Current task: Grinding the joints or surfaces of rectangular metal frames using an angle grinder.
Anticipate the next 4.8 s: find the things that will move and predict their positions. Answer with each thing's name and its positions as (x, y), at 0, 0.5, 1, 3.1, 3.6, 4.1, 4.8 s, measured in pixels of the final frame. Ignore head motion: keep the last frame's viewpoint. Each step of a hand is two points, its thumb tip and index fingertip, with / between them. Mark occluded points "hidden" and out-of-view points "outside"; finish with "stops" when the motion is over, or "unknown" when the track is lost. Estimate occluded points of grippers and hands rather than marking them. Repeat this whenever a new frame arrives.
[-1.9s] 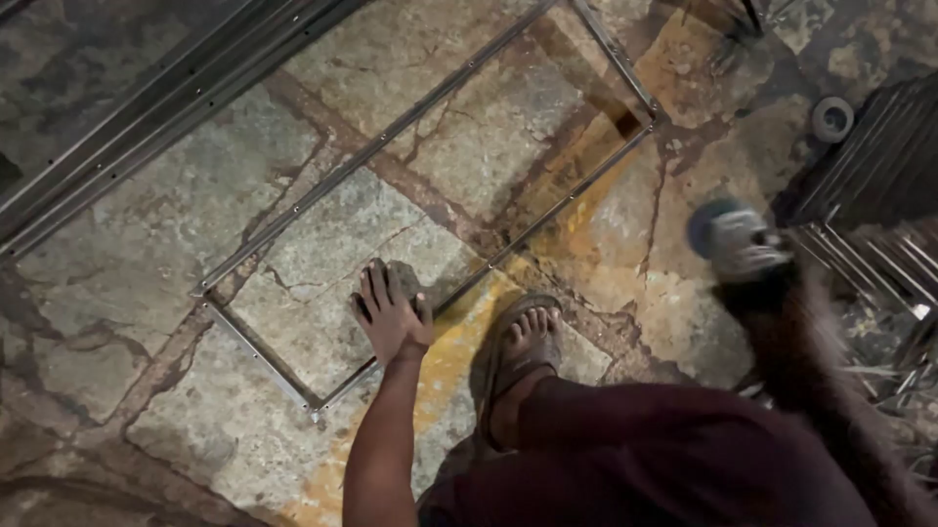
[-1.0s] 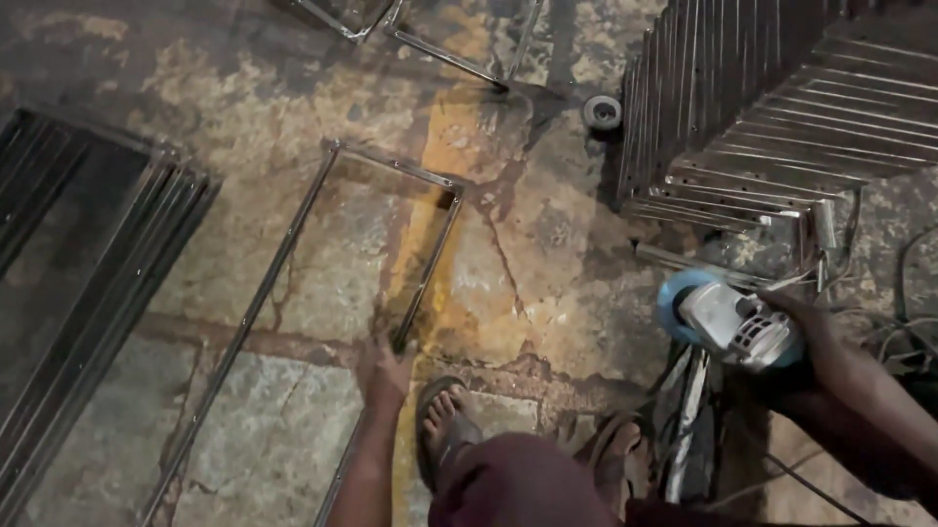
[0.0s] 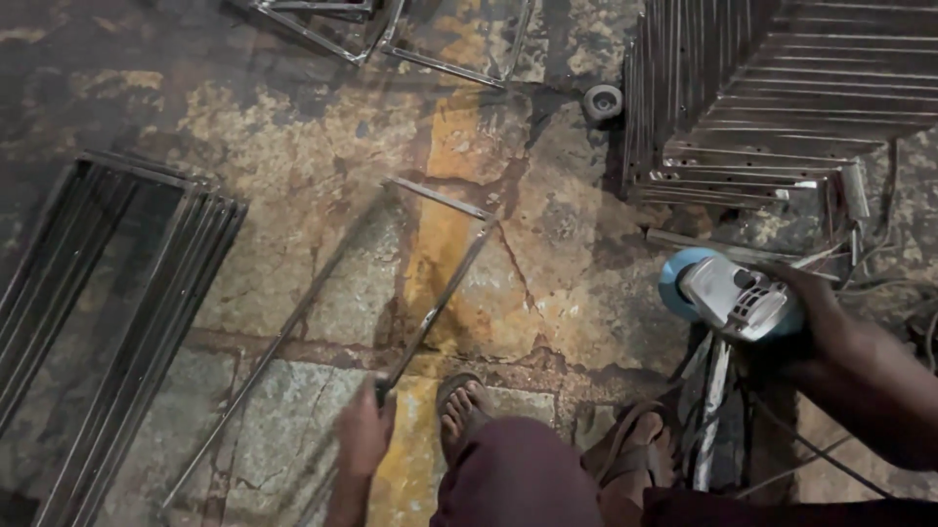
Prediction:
rectangular metal frame: (330, 373) (253, 388) (262, 392) (364, 209) (373, 221) (363, 212) (425, 305)
angle grinder with blue disc: (740, 302) (730, 300) (744, 310) (807, 239) (816, 272) (826, 309) (779, 372)
left hand: (388, 393)/(376, 380) (280, 405)/(266, 396) (248, 420)/(204, 439) (285, 198)/(284, 191) (311, 226)/(302, 231) (496, 376)/(486, 366) (617, 456)/(617, 450)
right hand: (755, 364)/(765, 282) (729, 354)/(760, 266) (738, 366)/(777, 276) (824, 276)/(865, 206) unknown

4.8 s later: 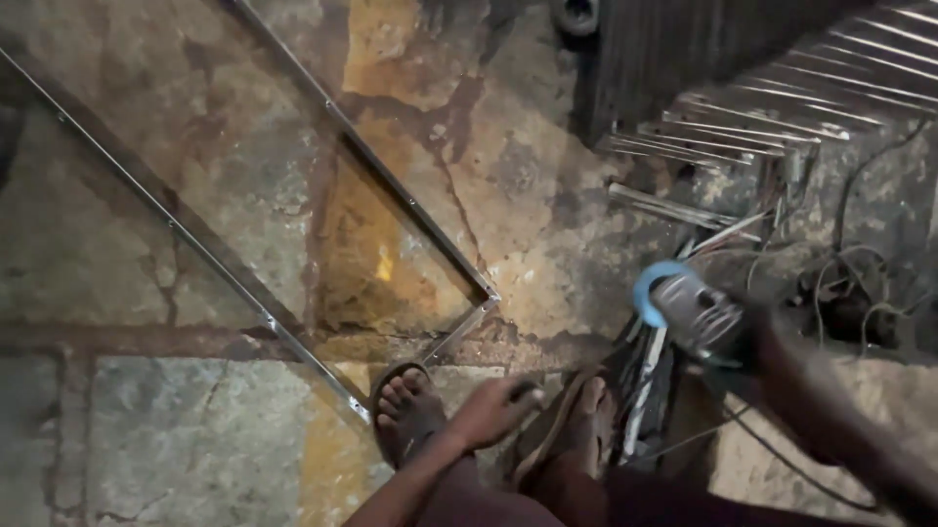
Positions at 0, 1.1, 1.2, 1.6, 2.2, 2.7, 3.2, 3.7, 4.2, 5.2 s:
angle grinder with blue disc: (701, 316) (530, 319) (524, 315) (546, 322) (534, 314) (530, 308) (538, 317) stops
left hand: (533, 391)/(530, 382) (564, 356)/(567, 349) (563, 352)/(570, 355) (585, 364)/(582, 366) (568, 354)/(576, 353) (567, 348)/(572, 340) (569, 355)/(580, 352) (572, 353)/(584, 351) (573, 353)/(587, 363) (577, 357)/(589, 358)
right hand: (700, 369)/(721, 281) (548, 367)/(554, 302) (537, 356)/(543, 298) (551, 356)/(566, 305) (535, 347)/(554, 297) (542, 342)/(551, 288) (534, 353)/(559, 298) (551, 355)/(562, 296) (538, 355)/(564, 298) (546, 358)/(565, 301)

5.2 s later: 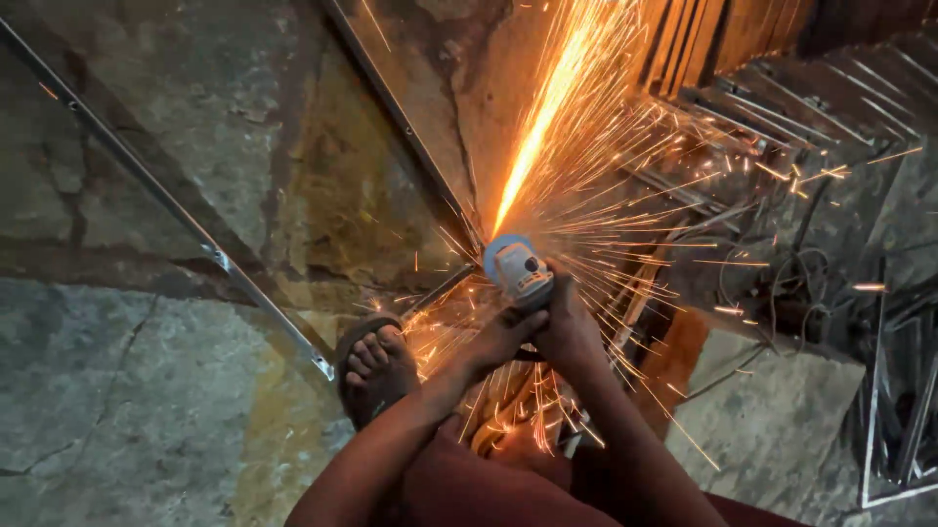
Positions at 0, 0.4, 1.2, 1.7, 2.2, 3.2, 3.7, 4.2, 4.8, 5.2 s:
left hand: (542, 316)/(549, 316) (541, 318)/(548, 312) (521, 318)/(527, 320) (523, 318)/(525, 316) (530, 324)/(533, 320) (523, 314)/(527, 308) (535, 316)/(538, 320) (531, 312)/(535, 313) stops
right hand: (516, 318)/(551, 261) (523, 314)/(551, 261) (523, 317)/(551, 262) (521, 315)/(555, 262) (537, 319)/(564, 266) (527, 311)/(551, 263) (519, 304)/(559, 257) (520, 303)/(560, 254) (524, 306)/(554, 249) (517, 303)/(555, 251)

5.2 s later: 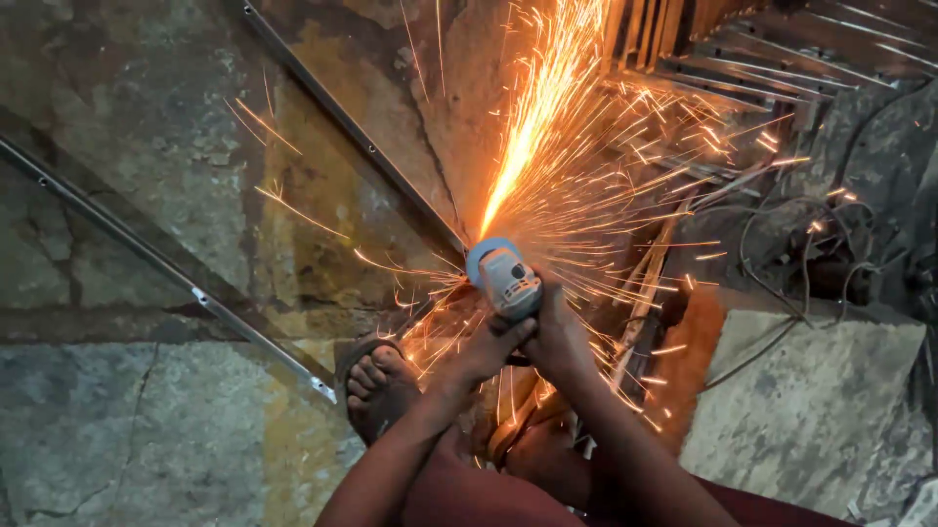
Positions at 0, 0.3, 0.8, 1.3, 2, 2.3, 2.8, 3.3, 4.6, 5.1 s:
angle grinder with blue disc: (509, 281) (513, 283) (505, 276) (502, 280) (507, 282) (510, 283) (509, 285) (490, 289) (497, 262) (491, 252)
left hand: (530, 324)/(538, 320) (535, 329)/(541, 321) (531, 317)/(534, 313) (533, 317)/(538, 319) (539, 317)/(543, 306) (547, 329)/(544, 336) (544, 329)/(545, 329) (524, 330)/(532, 321) (532, 308)/(530, 291) (528, 292)/(531, 300)
right hand: (508, 324)/(538, 267) (519, 328)/(548, 273) (497, 317)/(532, 262) (501, 322)/(527, 267) (501, 323)/(529, 267) (519, 327)/(542, 273) (513, 330)/(535, 273) (498, 332)/(518, 276) (492, 303)/(524, 249) (488, 293)/(518, 237)

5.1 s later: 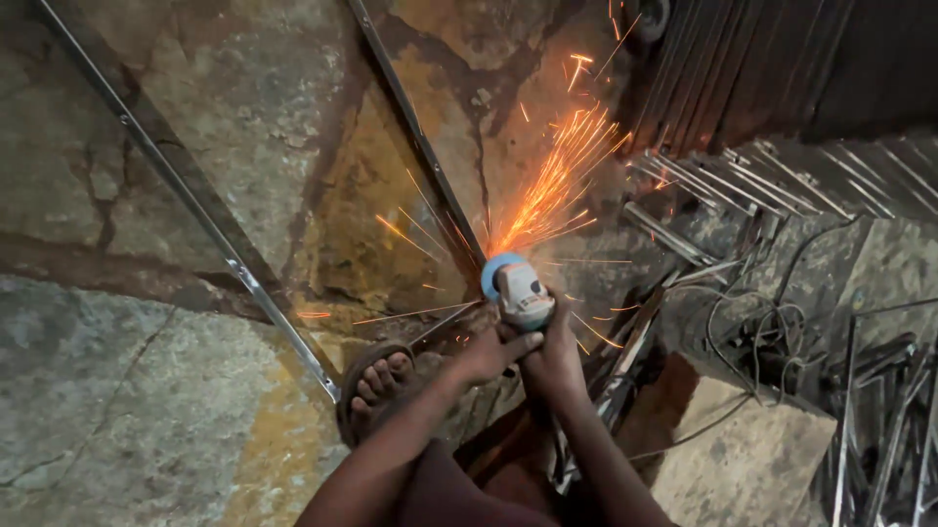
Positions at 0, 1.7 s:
angle grinder with blue disc: (522, 294) (490, 177)
left hand: (537, 340)/(534, 349) (518, 217)/(520, 219)
right hand: (509, 331)/(550, 287) (475, 223)/(513, 175)

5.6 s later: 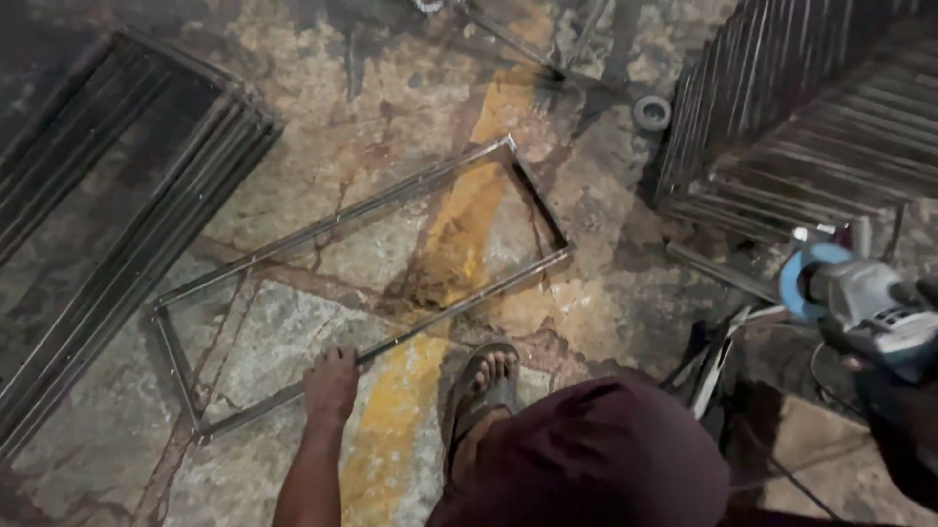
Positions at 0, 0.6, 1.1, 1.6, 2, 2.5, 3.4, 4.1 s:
rectangular metal frame: (359, 283) (409, 247) (413, 244) (420, 246) (435, 240) (432, 243) (440, 233) (436, 230)
angle grinder with blue disc: hidden (843, 322) (756, 273) (547, 263) (508, 289) (590, 212) (407, 167) (394, 175)
left hand: (358, 370)/(351, 355) (401, 333)/(381, 316) (379, 339)/(339, 326) (389, 339)/(350, 323) (388, 332)/(352, 318) (390, 340)/(353, 321) (398, 344)/(358, 325) (403, 344)/(362, 325)

